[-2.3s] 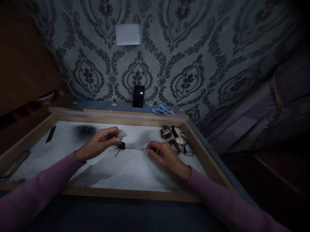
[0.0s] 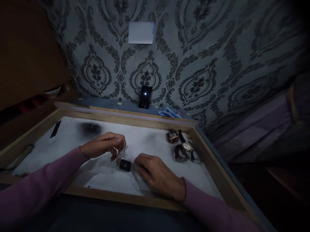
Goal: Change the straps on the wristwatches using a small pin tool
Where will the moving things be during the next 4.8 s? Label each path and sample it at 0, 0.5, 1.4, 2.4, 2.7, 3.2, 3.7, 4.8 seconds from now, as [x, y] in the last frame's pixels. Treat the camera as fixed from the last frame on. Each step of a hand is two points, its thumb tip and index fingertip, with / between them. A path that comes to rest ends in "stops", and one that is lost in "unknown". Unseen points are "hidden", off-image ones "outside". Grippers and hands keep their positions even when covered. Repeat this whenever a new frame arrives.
smartwatch with grey strap: [125, 165] [128, 167] [129, 167] [127, 159] [130, 164] [129, 167] [130, 169] [132, 172]
left hand: [125, 140]/[123, 152] [126, 149]/[132, 152] [113, 137]/[121, 138] [131, 157]/[133, 157] [140, 157]/[135, 161] [142, 154]/[132, 166] [137, 154]/[130, 162] [133, 158]/[135, 160]
right hand: [137, 167]/[138, 174] [136, 169]/[130, 168] [136, 170]/[128, 168] [136, 162]/[141, 170] [135, 166]/[139, 166] [132, 165]/[131, 170] [133, 162]/[131, 169] [155, 165]/[142, 161]

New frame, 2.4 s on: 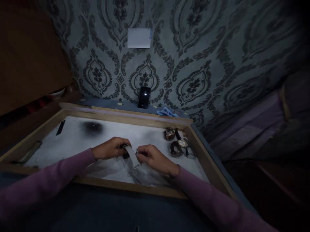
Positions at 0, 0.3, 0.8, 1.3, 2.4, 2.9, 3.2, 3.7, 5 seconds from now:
smartwatch with grey strap: [126, 153] [130, 157] [128, 160] [129, 161] [131, 165] [132, 168] stops
small silver pin tool: hidden hidden hidden hidden [147, 157] [131, 132] [122, 131] stops
left hand: [130, 152]/[132, 152] [138, 151]/[134, 156] [140, 148]/[131, 159] [135, 149]/[129, 156] [132, 153]/[134, 155] [111, 136]/[117, 135] [110, 135]/[116, 134] [111, 135]/[117, 135] [111, 135]/[116, 137]
right hand: [134, 155]/[139, 162] [133, 158]/[137, 159] [131, 156]/[130, 162] [131, 154]/[130, 161] [152, 158]/[140, 155] [129, 126]/[129, 130] [124, 130]/[124, 131] [126, 134]/[124, 136] [126, 134]/[124, 136]

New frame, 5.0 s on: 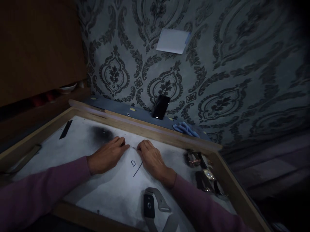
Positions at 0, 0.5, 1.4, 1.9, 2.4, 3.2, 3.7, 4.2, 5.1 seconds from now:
smartwatch with grey strap: [149, 206] [149, 206] [149, 206] [149, 206] [149, 206] [149, 206] [149, 206] [149, 206] [150, 198]
small silver pin tool: [136, 148] [134, 148] [133, 146] [134, 146] [135, 147] [153, 165] [165, 167] [170, 163] [181, 163]
left hand: [123, 151]/[128, 152] [122, 151]/[129, 151] [121, 151]/[129, 152] [120, 149]/[130, 147] [126, 146]/[129, 144] [156, 161]/[148, 162] [171, 169]/[163, 166] [175, 161]/[167, 162] [153, 212]/[156, 207]
right hand: [139, 150]/[137, 151] [136, 149]/[133, 150] [136, 149]/[131, 150] [135, 148]/[131, 149] [136, 149]/[131, 147] [157, 168]/[151, 171] [166, 168]/[161, 173] [175, 166]/[172, 159] [182, 166]/[183, 162]

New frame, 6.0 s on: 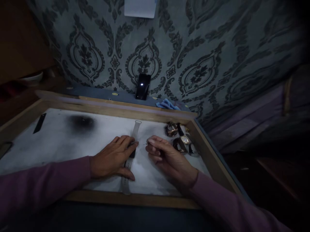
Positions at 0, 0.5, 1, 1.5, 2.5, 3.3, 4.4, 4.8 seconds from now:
small silver pin tool: [147, 144] [146, 139] [138, 145] [135, 154] [142, 145] stops
left hand: [135, 182]/[140, 145] [134, 167]/[143, 147] [134, 172]/[135, 148] [137, 169]/[135, 145] [132, 170]/[137, 141] [134, 166]/[137, 140] [136, 164]/[134, 143] [136, 164]/[134, 143]
right hand: [149, 142]/[152, 142] [144, 141]/[143, 138] [140, 143]/[138, 144] [138, 150]/[137, 151] [137, 144]/[140, 145] [138, 143]/[141, 144] [134, 143]/[139, 146] [134, 143]/[139, 146]

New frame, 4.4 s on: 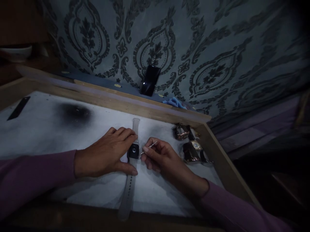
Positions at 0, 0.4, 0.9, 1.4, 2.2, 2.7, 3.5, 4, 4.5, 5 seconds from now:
small silver pin tool: [148, 149] [148, 149] [146, 149] [145, 155] [146, 150] [145, 150] [145, 153] stops
right hand: [141, 145]/[146, 149] [141, 146]/[146, 149] [141, 145]/[145, 149] [139, 154]/[143, 163] [139, 148]/[144, 152] [140, 148]/[144, 152] [138, 152]/[142, 159] [140, 149]/[143, 156] [139, 152]/[142, 160] [139, 152]/[141, 159]

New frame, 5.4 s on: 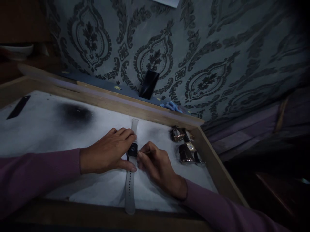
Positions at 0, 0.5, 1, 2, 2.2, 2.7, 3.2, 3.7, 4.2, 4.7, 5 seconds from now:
smartwatch with grey strap: [133, 150] [132, 150] [132, 149] [132, 149] [132, 149] [132, 149] [132, 149] [132, 150] [134, 152] [134, 148] [134, 163]
small silver pin tool: [144, 153] [145, 153] [143, 154] [143, 152] [142, 152] [140, 154] [144, 151] [144, 143] [138, 119] [135, 123] [133, 125]
left hand: [136, 170]/[136, 146] [136, 170]/[136, 146] [136, 170]/[135, 146] [137, 167]/[136, 146] [136, 168]/[136, 146] [134, 170]/[135, 147] [135, 170]/[135, 146] [137, 169]/[137, 145] [136, 167]/[142, 148] [125, 166]/[134, 171] [138, 181]/[131, 188]
right hand: [138, 152]/[141, 159] [138, 152]/[140, 158] [137, 153]/[140, 160] [136, 151]/[140, 156] [136, 151]/[139, 157] [134, 153]/[137, 160] [137, 149]/[141, 155] [142, 137]/[143, 141] [134, 111]/[136, 118] [129, 116]/[132, 123] [127, 117]/[130, 123]

